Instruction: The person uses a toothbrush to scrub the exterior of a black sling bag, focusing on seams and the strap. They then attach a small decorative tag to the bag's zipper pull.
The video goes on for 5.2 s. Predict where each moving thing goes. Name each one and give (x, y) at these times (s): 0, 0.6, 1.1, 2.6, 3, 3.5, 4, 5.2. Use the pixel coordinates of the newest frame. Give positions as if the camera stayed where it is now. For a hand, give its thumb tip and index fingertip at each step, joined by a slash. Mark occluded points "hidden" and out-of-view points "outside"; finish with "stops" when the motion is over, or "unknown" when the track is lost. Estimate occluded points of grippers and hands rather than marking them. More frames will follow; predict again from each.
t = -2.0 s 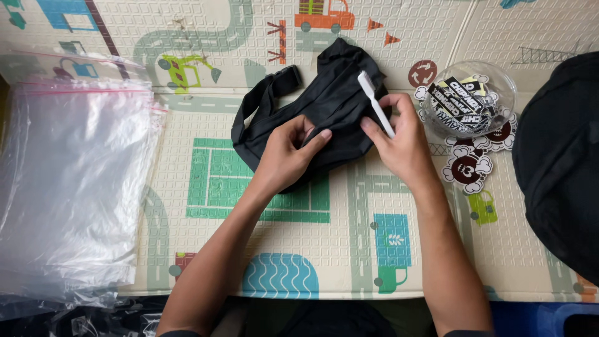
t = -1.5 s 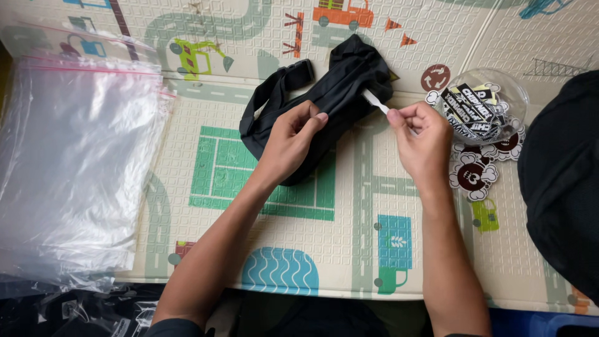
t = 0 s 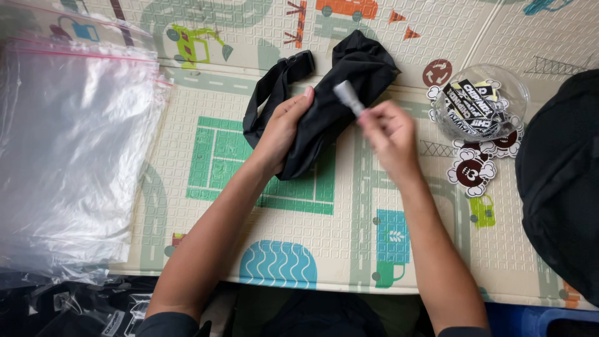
black sling bag: (323, 105) (324, 104) (325, 107) (336, 130) (333, 108) (369, 97) (361, 106) (337, 81)
white toothbrush: (360, 110) (314, 175) (347, 138) (370, 131) (421, 101) (443, 77) (439, 95) (348, 163)
left hand: (312, 93)/(322, 107) (311, 90)/(319, 103) (312, 92)/(319, 111) (298, 131)/(295, 110) (272, 78)/(265, 64) (314, 108)/(321, 72) (350, 137)/(364, 122) (302, 92)/(326, 97)
right hand: (362, 114)/(362, 119) (310, 171)/(316, 177) (347, 137)/(350, 145) (369, 136)/(369, 137) (407, 106)/(399, 95) (437, 97)/(441, 74) (419, 116)/(437, 86) (336, 184)/(340, 178)

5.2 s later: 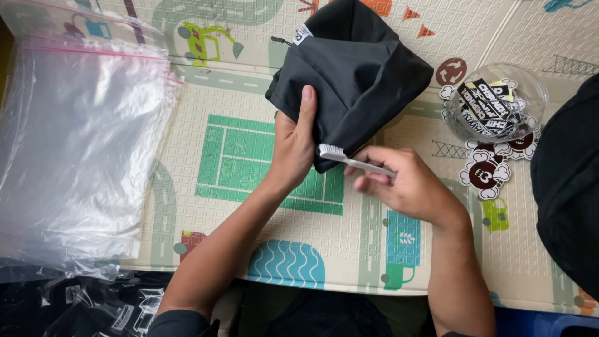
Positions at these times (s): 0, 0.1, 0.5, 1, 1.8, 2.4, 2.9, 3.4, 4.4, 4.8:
black sling bag: (348, 80) (348, 79) (340, 88) (334, 84) (335, 87) (339, 84) (341, 88) (341, 177) (318, 143) (317, 144)
white toothbrush: (358, 163) (365, 157) (393, 117) (349, 172) (391, 137) (356, 153) (458, 90) (413, 101) (392, 105) (366, 134)
left hand: (312, 90)/(337, 95) (312, 92)/(336, 96) (315, 98)/(336, 101) (312, 98)/(328, 100) (311, 95)/(324, 99) (324, 104)/(318, 77) (330, 110)/(329, 86) (317, 169)/(306, 149) (358, 192)/(359, 129) (348, 179)/(352, 136)
right hand: (346, 185)/(349, 178) (360, 155)/(353, 177) (398, 123)/(388, 155) (350, 172)/(358, 196) (394, 135)/(391, 169) (354, 155)/(359, 181) (459, 101)/(435, 129) (388, 121)/(412, 129) (398, 114)/(391, 106) (374, 139)/(368, 134)

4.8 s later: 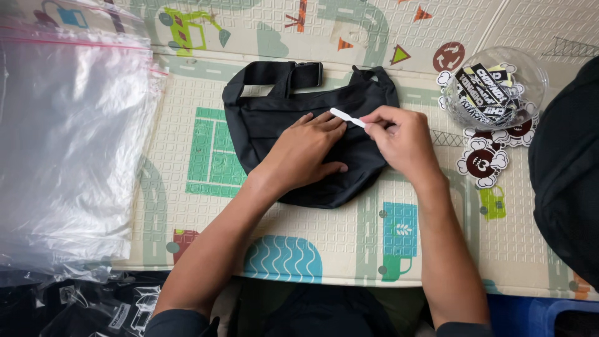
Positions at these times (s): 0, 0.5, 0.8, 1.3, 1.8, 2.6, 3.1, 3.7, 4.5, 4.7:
black sling bag: (311, 136) (305, 139) (301, 135) (336, 97) (334, 137) (342, 143) stops
white toothbrush: (361, 124) (389, 100) (377, 91) (442, 84) (418, 88) (298, 127) (302, 127) (368, 119) (406, 108) (379, 110)
left hand: (343, 170)/(347, 127) (362, 144)/(348, 122) (353, 147)/(352, 92) (282, 67)/(278, 57) (266, 100)/(244, 87) (255, 111)/(247, 113) (264, 107)/(251, 115) (280, 119)/(273, 105) (278, 118)/(271, 112) (280, 110)/(275, 110)
right hand: (369, 129)/(363, 123) (384, 111)/(393, 105) (372, 108)/(362, 100) (440, 82)/(421, 90) (410, 98)/(415, 117) (309, 132)/(298, 123) (309, 129)/(300, 123) (378, 125)/(376, 118) (422, 112)/(419, 103) (388, 113)/(383, 111)

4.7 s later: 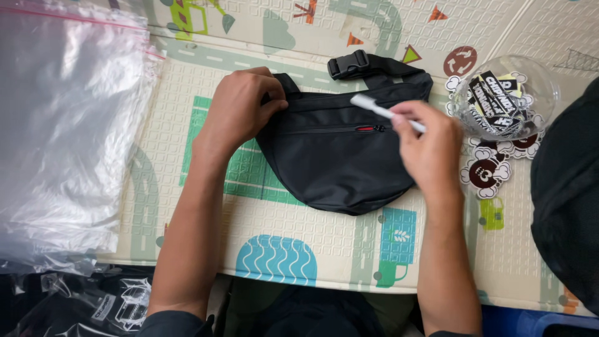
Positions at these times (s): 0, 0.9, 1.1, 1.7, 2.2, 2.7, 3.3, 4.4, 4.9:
black sling bag: (342, 142) (340, 138) (344, 134) (337, 134) (343, 134) (333, 135) (332, 133) (339, 127) (338, 130)
white toothbrush: (387, 113) (375, 108) (425, 101) (398, 113) (313, 134) (367, 115) (379, 107) (334, 184) (348, 179)
left hand: (284, 106)/(278, 105) (285, 103)/(278, 101) (293, 103)/(277, 104) (285, 107)/(272, 105) (291, 106)/(276, 107) (287, 104)/(272, 107) (287, 101)/(271, 104) (285, 84)/(270, 88) (297, 106)/(299, 101)
right hand: (396, 117)/(391, 114) (387, 113)/(383, 111) (436, 104)/(432, 103) (409, 119)/(405, 112) (324, 137)/(323, 137) (378, 122)/(377, 121) (391, 109)/(386, 107) (336, 182)/(331, 182) (350, 177)/(347, 178)

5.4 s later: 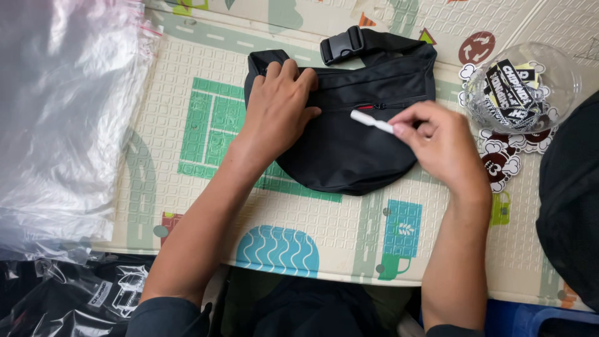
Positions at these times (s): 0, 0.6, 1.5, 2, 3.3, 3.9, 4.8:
black sling bag: (342, 120) (336, 114) (335, 114) (332, 110) (329, 112) (326, 113) (319, 109)
white toothbrush: (386, 126) (374, 153) (404, 136) (403, 168) (410, 135) (399, 160) (435, 107)
left hand: (317, 112)/(308, 89) (318, 109)/(329, 89) (326, 199)/(346, 98) (313, 192)/(344, 96) (365, 124)/(376, 91) (349, 110)/(347, 106) (385, 151)/(369, 152)
right hand: (395, 128)/(391, 126) (379, 154)/(377, 156) (411, 137)/(407, 135) (410, 168)/(407, 171) (422, 139)/(416, 134) (407, 161)/(400, 163) (449, 114)/(443, 108)

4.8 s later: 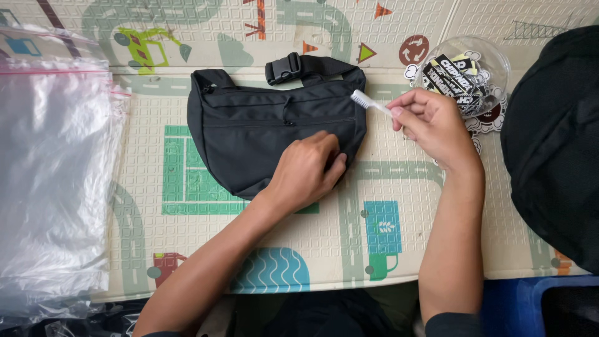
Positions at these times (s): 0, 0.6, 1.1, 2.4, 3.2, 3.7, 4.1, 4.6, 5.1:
black sling bag: (277, 131) (262, 128) (255, 125) (259, 129) (252, 130) (264, 130) (258, 130) (262, 124) (256, 129)
white toothbrush: (382, 109) (372, 97) (371, 89) (375, 88) (367, 87) (361, 84) (344, 100) (302, 188) (325, 211)
left hand: (345, 157)/(331, 161) (312, 128)/(302, 143) (294, 119)/(278, 140) (310, 134)/(310, 141) (312, 129)/(308, 145) (303, 124)/(288, 141) (298, 114)/(288, 130) (294, 96)/(298, 105) (314, 106)/(322, 121)
right hand: (395, 112)/(389, 108) (380, 101)/(376, 94) (383, 95)/(379, 91) (384, 93)/(380, 86) (376, 91)/(373, 84) (371, 91)/(367, 85) (354, 105)/(349, 99) (307, 180)/(301, 182) (325, 205)/(319, 212)

